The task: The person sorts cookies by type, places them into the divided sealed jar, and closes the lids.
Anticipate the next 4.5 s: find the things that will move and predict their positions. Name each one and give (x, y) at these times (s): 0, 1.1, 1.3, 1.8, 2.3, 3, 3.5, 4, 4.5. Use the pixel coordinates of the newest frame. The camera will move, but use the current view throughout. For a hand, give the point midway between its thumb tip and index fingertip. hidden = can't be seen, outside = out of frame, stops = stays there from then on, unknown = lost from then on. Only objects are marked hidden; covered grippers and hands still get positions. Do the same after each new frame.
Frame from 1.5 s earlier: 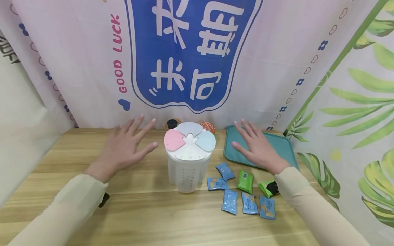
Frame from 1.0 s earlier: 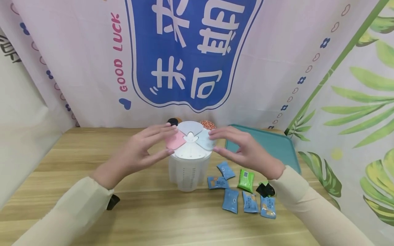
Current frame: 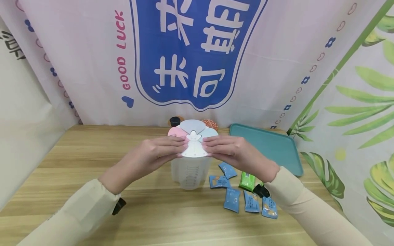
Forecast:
white flip lid of the jar: (195, 150) (194, 134) stops
left hand: (177, 154) (176, 142) stops
right hand: (202, 154) (201, 134) (201, 131) (200, 130) (210, 128) (222, 160) (219, 166) (218, 165) (220, 160)

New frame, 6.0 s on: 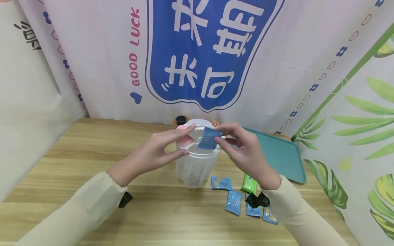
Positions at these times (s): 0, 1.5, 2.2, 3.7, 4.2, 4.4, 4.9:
blue cookie packet: (210, 139) (199, 176) stops
blue cookie packet: (221, 183) (221, 183) (221, 183) (224, 183) (228, 182) (230, 176) (240, 145)
right hand: (211, 136) (198, 157) (222, 148) (213, 178) (218, 176) (221, 170) (237, 139)

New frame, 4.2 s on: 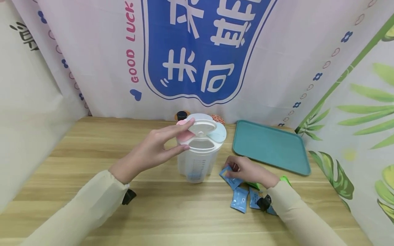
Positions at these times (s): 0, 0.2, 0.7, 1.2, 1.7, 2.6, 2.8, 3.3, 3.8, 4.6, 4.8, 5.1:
blue cookie packet: (230, 177) (232, 171) (241, 139) (231, 126) (209, 136) (199, 152) (197, 166) stops
right hand: (220, 171) (223, 164) (238, 133) (233, 122) (211, 133) (203, 149) (203, 149) (208, 146) (225, 159) (230, 196) stops

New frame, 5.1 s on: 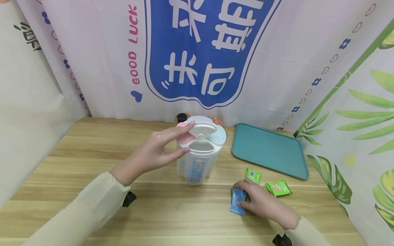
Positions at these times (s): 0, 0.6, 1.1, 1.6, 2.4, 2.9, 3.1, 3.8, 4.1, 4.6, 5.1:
blue cookie packet: (238, 202) (238, 194) (238, 161) (228, 135) (203, 144) (198, 151) (197, 158) hidden hidden hidden hidden
right hand: (228, 196) (229, 185) (234, 155) (228, 130) (199, 142) (197, 149) (196, 150) (202, 147) (225, 149) (247, 177) (263, 201)

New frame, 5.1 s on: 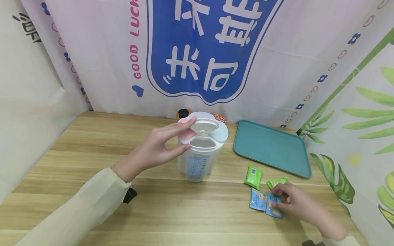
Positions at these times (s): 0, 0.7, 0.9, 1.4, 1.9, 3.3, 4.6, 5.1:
blue cookie packet: (275, 206) (275, 207) (275, 208) (276, 207) (269, 177) (205, 139) hidden hidden
right hand: (265, 200) (264, 203) (265, 205) (267, 202) (263, 172) (206, 139) (207, 144) (231, 156)

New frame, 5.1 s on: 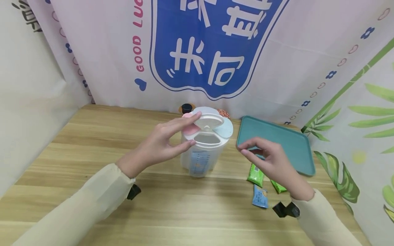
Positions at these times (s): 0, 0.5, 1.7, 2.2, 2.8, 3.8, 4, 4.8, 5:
blue cookie packet: (260, 197) (260, 197) (262, 198) (263, 198) (263, 180) (228, 128) (216, 132) (211, 138) (210, 140)
right hand: (236, 153) (252, 183) (257, 195) (260, 195) (262, 176) (234, 129) (220, 133) (211, 140) (211, 143)

